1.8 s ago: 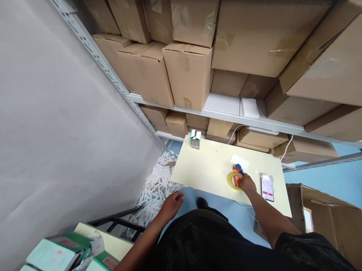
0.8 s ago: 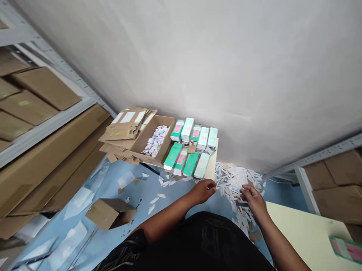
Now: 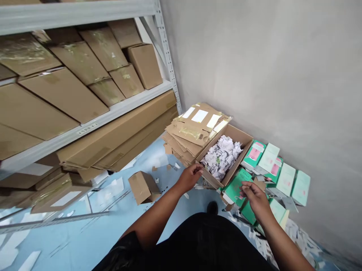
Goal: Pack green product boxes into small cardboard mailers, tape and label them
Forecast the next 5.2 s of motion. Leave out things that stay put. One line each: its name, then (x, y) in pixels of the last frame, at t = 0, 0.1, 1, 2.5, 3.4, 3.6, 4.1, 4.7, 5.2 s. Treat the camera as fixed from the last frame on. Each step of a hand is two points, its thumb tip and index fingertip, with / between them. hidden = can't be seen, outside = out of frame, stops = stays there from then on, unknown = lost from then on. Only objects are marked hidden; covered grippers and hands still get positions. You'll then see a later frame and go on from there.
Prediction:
small brown cardboard mailer: (198, 124) (198, 124) (194, 115) outside hidden outside outside outside outside
left hand: (202, 171)/(204, 168) (195, 162)/(197, 159) (161, 120)/(169, 120) outside unknown
right hand: (243, 185)/(242, 183) (235, 170)/(234, 169) (197, 126)/(203, 126) unknown

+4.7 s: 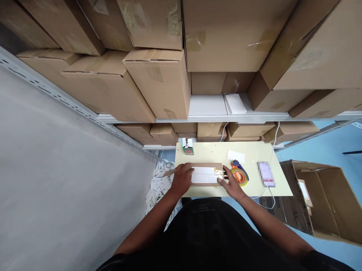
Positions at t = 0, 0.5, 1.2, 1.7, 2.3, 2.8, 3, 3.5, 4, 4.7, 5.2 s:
blue and orange tape dispenser with yellow tape: (239, 173) (236, 173) (223, 167) (210, 169) (210, 171) (209, 174) (209, 176) (208, 176) (206, 169) (209, 167) (209, 166)
small brown cardboard mailer: (205, 174) (205, 175) (202, 175) (199, 177) (197, 181) (197, 182) (197, 183) (195, 179) (195, 179) (198, 173) (201, 171)
left hand: (190, 174)/(195, 171) (196, 177)/(200, 175) (194, 175)/(195, 173) (190, 171)/(196, 173) (188, 176)/(190, 175) (194, 178)/(195, 183) (194, 179)/(194, 184) (194, 175)/(198, 177) (177, 171)/(178, 174) (180, 175)/(176, 168) (200, 180)/(194, 160)
right hand: (222, 178)/(224, 166) (240, 174)/(242, 173) (231, 173)/(225, 158) (219, 175)/(212, 162) (218, 179)/(211, 166) (217, 182)/(211, 170) (218, 183)/(211, 171) (217, 182)/(209, 170) (216, 175)/(207, 164) (218, 171)/(209, 161) (219, 169)/(211, 159)

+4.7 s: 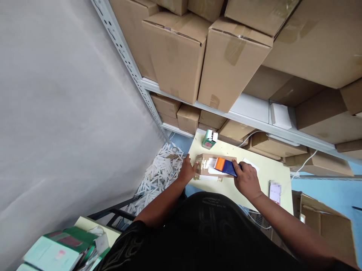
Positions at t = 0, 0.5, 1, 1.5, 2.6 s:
blue and orange tape dispenser with yellow tape: (226, 166) (227, 165) (236, 170) (235, 170) (246, 193)
small brown cardboard mailer: (212, 167) (215, 167) (219, 171) (217, 171) (220, 172)
left hand: (195, 162)/(192, 155) (214, 175)/(214, 154) (213, 178)/(216, 158) (210, 176)/(213, 157) (211, 177)/(213, 157)
right hand: (238, 174)/(232, 160) (238, 172)/(233, 159) (249, 176)/(241, 163) (248, 174)/(239, 163) (251, 191)/(245, 183)

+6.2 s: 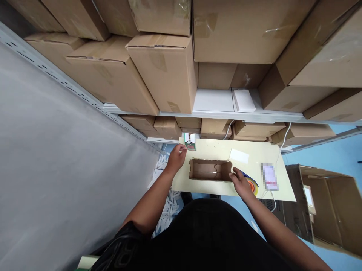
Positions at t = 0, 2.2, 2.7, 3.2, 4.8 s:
small brown cardboard mailer: (210, 170) (210, 171) (211, 165) (201, 169) outside
left hand: (186, 148)/(186, 148) (196, 177)/(191, 170) (196, 173)/(189, 166) (183, 189)/(176, 179) unknown
right hand: (230, 173)/(231, 167) (228, 174)/(226, 174) (232, 165)/(230, 166) (217, 164)/(217, 158) outside

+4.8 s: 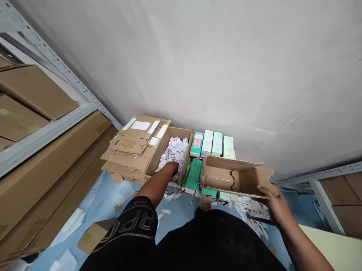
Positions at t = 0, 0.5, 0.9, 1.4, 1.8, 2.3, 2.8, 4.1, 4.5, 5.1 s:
small brown cardboard mailer: (235, 178) (233, 176) (232, 174) (229, 173) (240, 179) (288, 204) outside outside stops
handful of crumpled white paper: hidden (178, 159) (175, 160) (205, 154) (236, 173) (279, 208) outside outside outside hidden

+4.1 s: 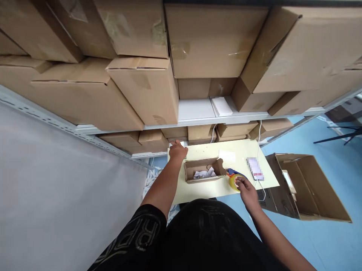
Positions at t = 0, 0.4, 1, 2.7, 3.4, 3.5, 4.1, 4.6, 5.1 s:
small brown cardboard mailer: (204, 170) (204, 170) (204, 170) (209, 173) outside outside outside outside outside
green and white product box: (176, 144) (176, 149) (205, 171) (203, 173) outside outside outside outside outside
handful of crumpled white paper: (204, 174) (204, 174) hidden (210, 182) outside outside outside outside outside
left hand: (187, 147)/(179, 144) (175, 145)/(168, 141) (194, 171)/(189, 169) (197, 187)/(190, 183) outside outside unknown

